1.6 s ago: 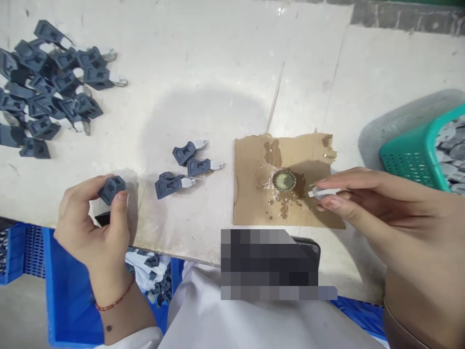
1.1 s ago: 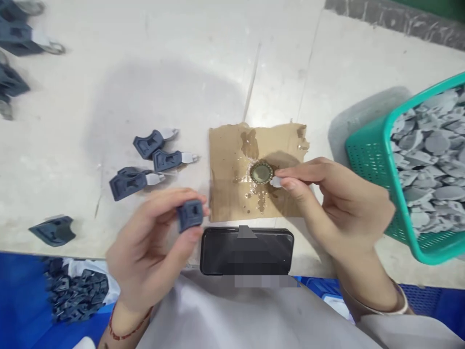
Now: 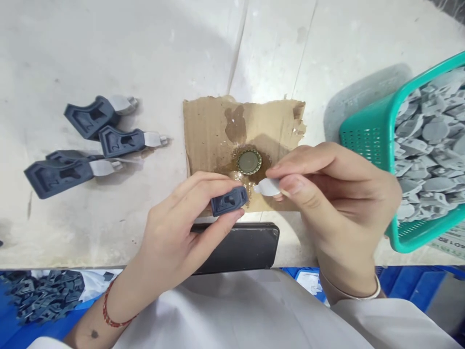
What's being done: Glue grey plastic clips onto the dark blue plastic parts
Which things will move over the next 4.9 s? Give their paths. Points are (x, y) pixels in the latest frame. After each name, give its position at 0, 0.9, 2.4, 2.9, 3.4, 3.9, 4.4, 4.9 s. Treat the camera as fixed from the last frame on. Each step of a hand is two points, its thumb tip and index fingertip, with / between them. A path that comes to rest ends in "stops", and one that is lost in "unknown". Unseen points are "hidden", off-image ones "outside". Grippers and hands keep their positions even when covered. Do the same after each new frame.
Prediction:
dark blue plastic part: (229, 201) (224, 208) (90, 197) stops
grey plastic clip: (267, 187) (247, 200) (122, 188) stops
dark blue plastic part: outside outside hidden hidden (171, 203) (197, 195) (205, 206) (209, 210)
grey plastic clip: hidden hidden hidden hidden (452, 144) outside (318, 173) (294, 164)
left hand: (234, 207)/(242, 196) (236, 213)/(243, 206) unknown
right hand: (271, 176)/(268, 176) (249, 198)/(253, 204) (436, 159)/(441, 122) (453, 162)/(440, 142) (461, 155)/(435, 137) unknown

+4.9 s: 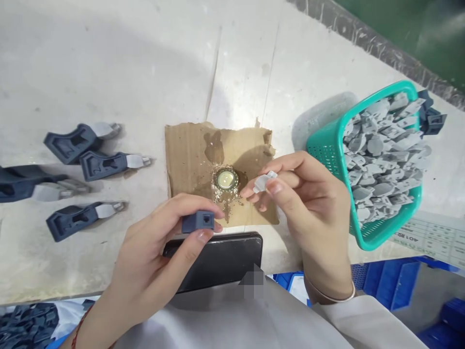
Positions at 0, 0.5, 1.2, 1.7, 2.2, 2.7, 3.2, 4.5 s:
dark blue plastic part: (71, 220) (71, 220) (71, 220) (71, 220) (71, 220) (71, 220) (94, 205) outside
dark blue plastic part: (198, 222) (202, 218) (208, 222) (207, 221) (211, 227) (203, 238) hidden hidden
grey plastic clip: (264, 182) (236, 185) (231, 213) (219, 222) (223, 230) (218, 240) hidden hidden
blue part with grey clip: (76, 142) (76, 142) (76, 142) (76, 142) (76, 142) (76, 142) (39, 105) hidden
blue part with grey clip: (110, 165) (110, 165) (110, 165) (110, 165) (110, 165) (110, 165) (81, 155) hidden
left hand: (204, 226)/(219, 218) (202, 220)/(219, 216) (204, 220)/(216, 231) (203, 218)/(217, 224) (208, 224)/(219, 234) (200, 239)/(214, 244) (131, 192)/(68, 125) (65, 254)/(39, 262)
right hand: (260, 180)/(260, 179) (231, 194)/(230, 196) (228, 216)/(234, 210) (218, 231)/(222, 228) (221, 238)/(226, 241) (223, 238)/(218, 247) (249, 214)/(233, 206) (248, 190)/(242, 178)

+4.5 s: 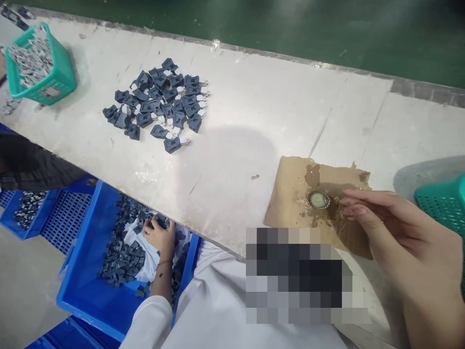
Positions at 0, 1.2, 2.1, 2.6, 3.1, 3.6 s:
handful of dark blue parts: (158, 223) (135, 225) (205, 188) (199, 187) stops
handful of dark blue parts: hidden hidden hidden (171, 236) (165, 242) (158, 246)
left hand: (166, 218)/(155, 216) (142, 204)/(136, 203) (226, 197)/(223, 170) (177, 226)/(167, 222) (174, 240)/(167, 233) (169, 240)/(159, 236)

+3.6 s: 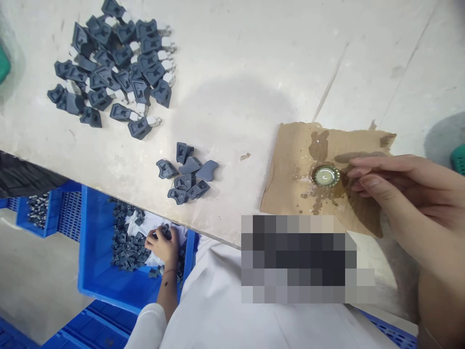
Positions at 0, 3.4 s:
handful of dark blue parts: (161, 235) (151, 167)
left hand: (171, 228)/(161, 225) (166, 165)/(151, 145)

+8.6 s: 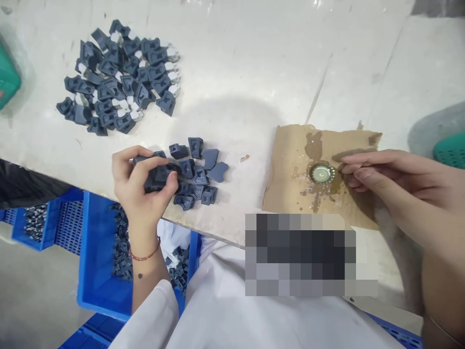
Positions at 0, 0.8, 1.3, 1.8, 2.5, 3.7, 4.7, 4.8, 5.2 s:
handful of dark blue parts: hidden hidden hidden (184, 254) (183, 237) (182, 240) (161, 158) (162, 159) (177, 152)
left hand: (173, 169)/(166, 163) (147, 179)/(142, 144) (181, 236)/(177, 231) (192, 253)/(189, 244) (191, 235)/(182, 228) (187, 237)/(180, 230) (147, 129)/(150, 111) (143, 127)/(156, 117) (161, 116)/(187, 116)
right hand: (348, 170)/(340, 163) (350, 171)/(344, 162) (348, 171)/(344, 163) (347, 171)/(343, 163) (347, 170)/(344, 161) (351, 172)/(340, 165) (356, 171)/(335, 172) stops

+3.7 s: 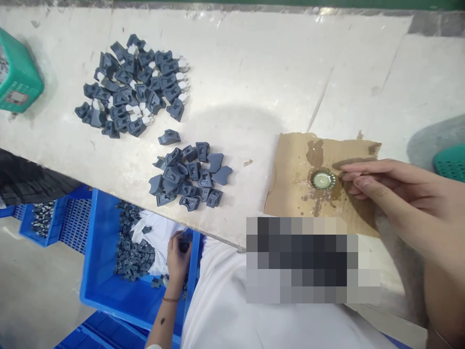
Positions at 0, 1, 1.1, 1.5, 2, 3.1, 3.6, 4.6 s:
handful of dark blue parts: (184, 241) (169, 161) (171, 161) (184, 155) (194, 150) stops
dark blue plastic part: hidden hidden hidden hidden hidden (295, 187) (301, 193) (311, 190)
grey plastic clip: hidden hidden hidden hidden hidden outside outside (317, 177)
left hand: (189, 238)/(182, 231) (159, 134)/(162, 118) (155, 132)/(167, 123) (172, 123)/(195, 122) (184, 88)/(186, 95) (300, 210)/(293, 165) (315, 204)/(313, 177) (306, 196)/(319, 186)
right hand: (351, 179)/(341, 172) (355, 178)/(335, 179) (356, 178)/(335, 178) (357, 176)/(334, 177) (386, 172)/(357, 171) outside outside/(454, 132) (325, 174)/(326, 189)

